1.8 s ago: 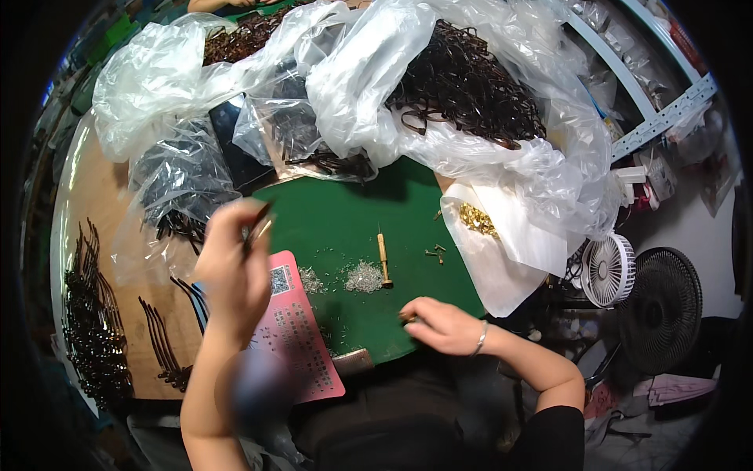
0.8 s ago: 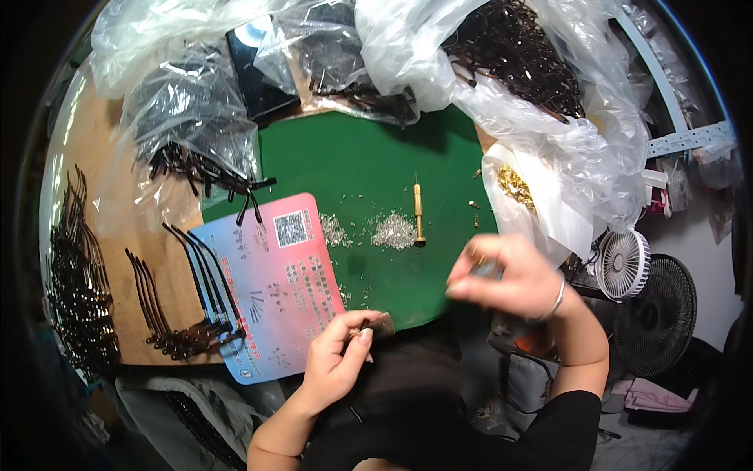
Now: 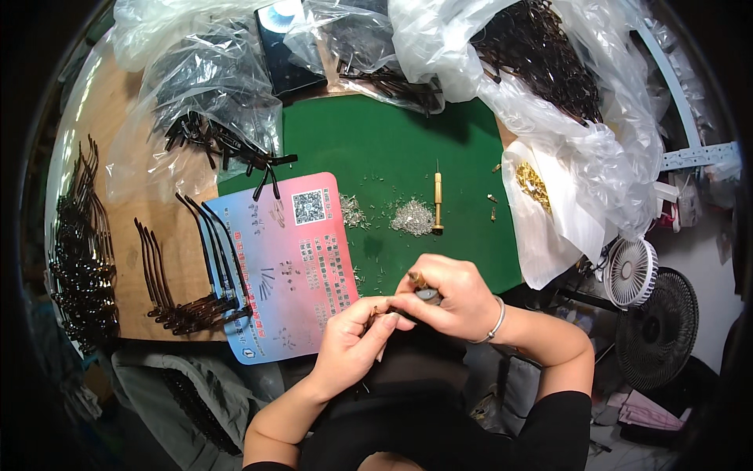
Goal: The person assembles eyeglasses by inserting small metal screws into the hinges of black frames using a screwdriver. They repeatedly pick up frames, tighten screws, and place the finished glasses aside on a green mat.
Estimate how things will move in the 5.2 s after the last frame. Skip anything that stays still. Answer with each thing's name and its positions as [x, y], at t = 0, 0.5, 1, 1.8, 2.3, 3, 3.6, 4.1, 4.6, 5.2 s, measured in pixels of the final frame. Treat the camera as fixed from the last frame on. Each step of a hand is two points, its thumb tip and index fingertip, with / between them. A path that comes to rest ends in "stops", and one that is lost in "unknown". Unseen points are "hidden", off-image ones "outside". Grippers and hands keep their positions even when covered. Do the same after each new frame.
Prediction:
small electric screwdriver with brass tip: [425, 290] [414, 299] [441, 256] [433, 253] [377, 298] [373, 291] [432, 248] [508, 85] [388, 361] [407, 308]
dark brown eyeglass frame front: hidden hidden hidden hidden hidden hidden hidden [526, 176] [364, 306] [353, 323]
dark brown temple arm: [376, 323] [362, 308] [350, 295] [345, 299] [348, 304] [349, 294] [319, 274] [292, 265] [254, 257] [273, 290]
dark brown temple arm: hidden hidden hidden hidden hidden hidden hidden [271, 331] [310, 324] [326, 325]
left hand: [393, 316]/[402, 302] [391, 332]/[395, 301] [346, 296]/[354, 276] [350, 297]/[355, 278] [353, 295]/[354, 272] [350, 293]/[354, 267] [314, 269]/[326, 253] [321, 311]/[312, 271] [297, 256]/[296, 252] [323, 272]/[324, 266]
right hand: [396, 299]/[409, 289] [392, 322]/[400, 306] [424, 277]/[416, 248] [422, 268]/[409, 238] [384, 306]/[362, 287] [374, 299]/[359, 283] [427, 259]/[425, 245] [501, 91]/[504, 94] [398, 360]/[405, 354] [401, 332]/[391, 301]

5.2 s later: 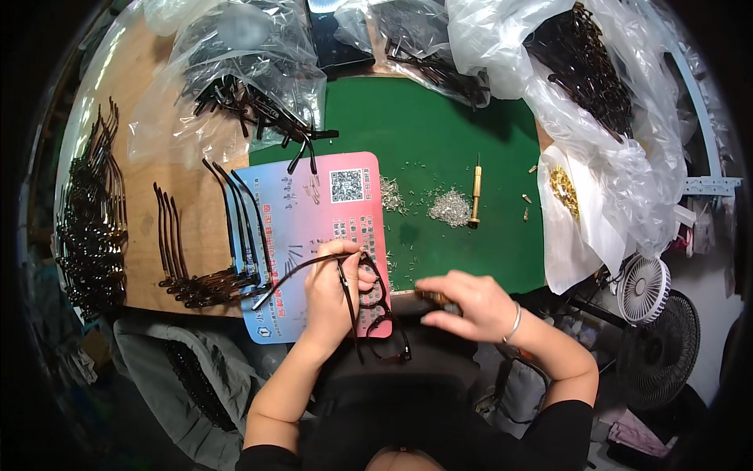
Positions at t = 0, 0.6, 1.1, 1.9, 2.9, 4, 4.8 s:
small electric screwdriver with brass tip: [435, 298] [454, 279] [448, 268] [415, 265] [405, 255] [459, 270] [453, 268]
dark brown eyeglass frame front: [379, 309] [370, 318] [372, 315] [368, 320] [371, 316] [361, 261] [350, 251]
dark brown temple arm: [299, 268] [321, 304] [326, 310] [315, 287] [320, 272] [306, 214] [284, 197]
dark brown temple arm: [351, 309] [355, 303] [355, 308] [350, 310] [356, 305] [280, 313] [343, 379]
left hand: [353, 253]/[354, 248] [360, 261]/[363, 255] [356, 266]/[364, 257] [365, 263]/[372, 255] [359, 257]/[365, 251] [321, 268]/[328, 265] [378, 321]/[377, 309]
right hand: [426, 323]/[420, 290] [442, 298]/[443, 264] [435, 280]/[421, 251] [406, 288]/[382, 265] [408, 279]/[388, 255] [441, 287]/[431, 261] [441, 283]/[420, 256]

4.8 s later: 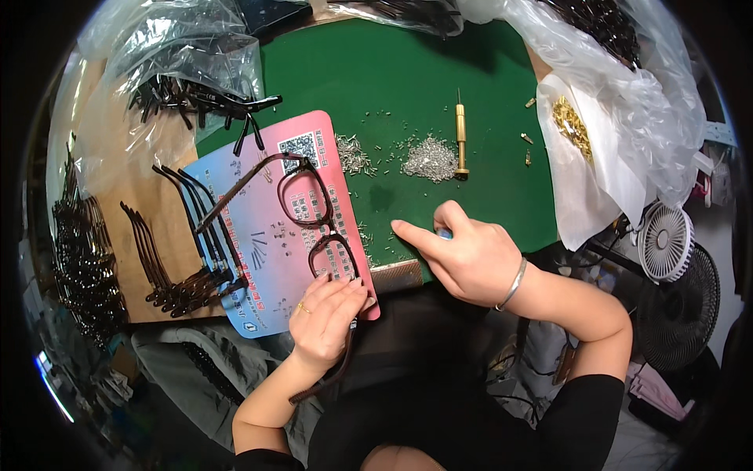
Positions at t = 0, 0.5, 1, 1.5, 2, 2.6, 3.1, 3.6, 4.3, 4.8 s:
small electric screwdriver with brass tip: [445, 234] [411, 275] [405, 281] [388, 276] [413, 258] [446, 236] [451, 221] [456, 207] [456, 226] [471, 231]
dark brown eyeglass frame front: [324, 228] [326, 229] [327, 228] [329, 225] [302, 240] hidden hidden hidden hidden hidden
dark brown temple arm: [240, 184] [229, 181] [233, 181] [238, 176] [242, 161] hidden hidden hidden hidden hidden
dark brown temple arm: [333, 372] [327, 363] [326, 360] [327, 358] hidden hidden hidden hidden hidden hidden
stack of assembled eyeglasses: [187, 273] [187, 273] [187, 273] [187, 273] [187, 273] [191, 266] [188, 284] [99, 197] hidden hidden
left hand: [366, 303]/[361, 291] [364, 296]/[353, 291] [355, 293]/[353, 293] [359, 292]/[351, 294] [387, 304]/[358, 294] [260, 276]/[234, 276] [211, 333]/[189, 315] [98, 224]/[100, 223] [207, 176]/[208, 151] [178, 127]/[171, 118]
right hand: [433, 252]/[402, 225] [410, 296]/[375, 285] [405, 298]/[371, 287] [399, 290]/[364, 278] [420, 272]/[404, 243] [447, 250]/[438, 229] [439, 233]/[436, 217] [443, 228]/[442, 213] [446, 235]/[445, 217] [461, 248]/[461, 227]

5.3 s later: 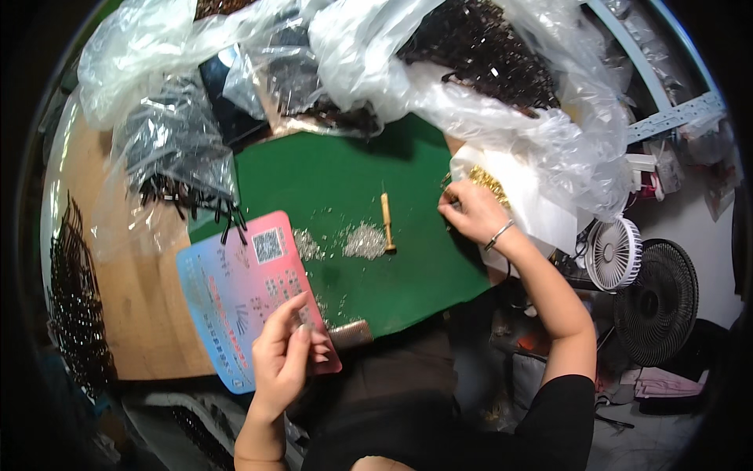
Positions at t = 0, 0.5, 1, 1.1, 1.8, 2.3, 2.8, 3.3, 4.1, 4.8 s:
small electric screwdriver with brass tip: [454, 204] [410, 305] [400, 306] [396, 313] [404, 306] [423, 275] [422, 271] [355, 325] [353, 321] [393, 293]
dark brown temple arm: [295, 332] [369, 342] [366, 337] [364, 338] [359, 344] [342, 328] [331, 324] [334, 320] [334, 321] [322, 258]
left hand: [302, 329]/[299, 295] [369, 349]/[374, 323] [363, 343]/[369, 317] [362, 343]/[368, 318] [355, 344]/[361, 323] [343, 328]/[346, 308] [332, 328]/[335, 310] [336, 321]/[335, 303] [333, 320]/[333, 301] [331, 247]/[333, 234]
right hand: [443, 205]/[449, 202] [378, 319]/[377, 311] [364, 314]/[368, 307] [363, 318]/[365, 310] [392, 325]/[398, 294] [413, 291]/[398, 262] [411, 288]/[394, 260] [372, 335]/[350, 319] [354, 323]/[337, 311] [389, 301]/[380, 280]

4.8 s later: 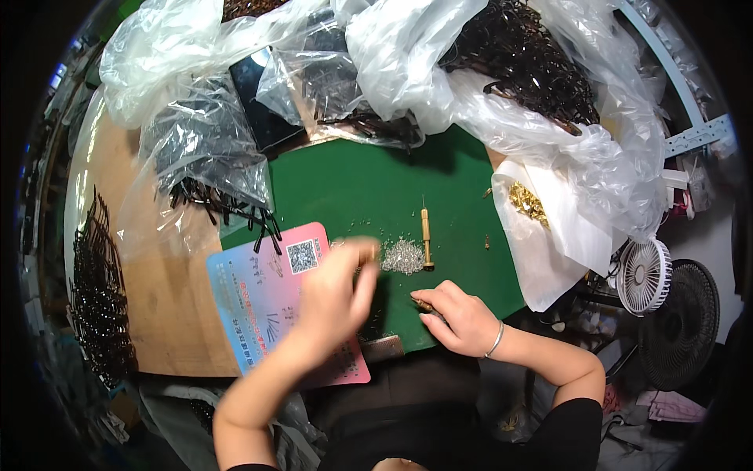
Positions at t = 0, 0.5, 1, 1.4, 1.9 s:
small electric screwdriver with brass tip: [428, 310] [425, 304] [430, 306] [429, 309] [495, 236]
dark brown temple arm: hidden [342, 175] [293, 221] [329, 266] [338, 340]
bunch of dark temple arms: [362, 125] [344, 159] [344, 165] stops
left hand: [369, 262]/[372, 249] [328, 183]/[346, 166] [291, 243]/[284, 219] [331, 274]/[317, 267] [339, 348]/[343, 324]
right hand: [423, 317]/[416, 295] [421, 313]/[416, 296] [428, 315]/[425, 301] [426, 317]/[423, 301] [473, 247]/[486, 237]

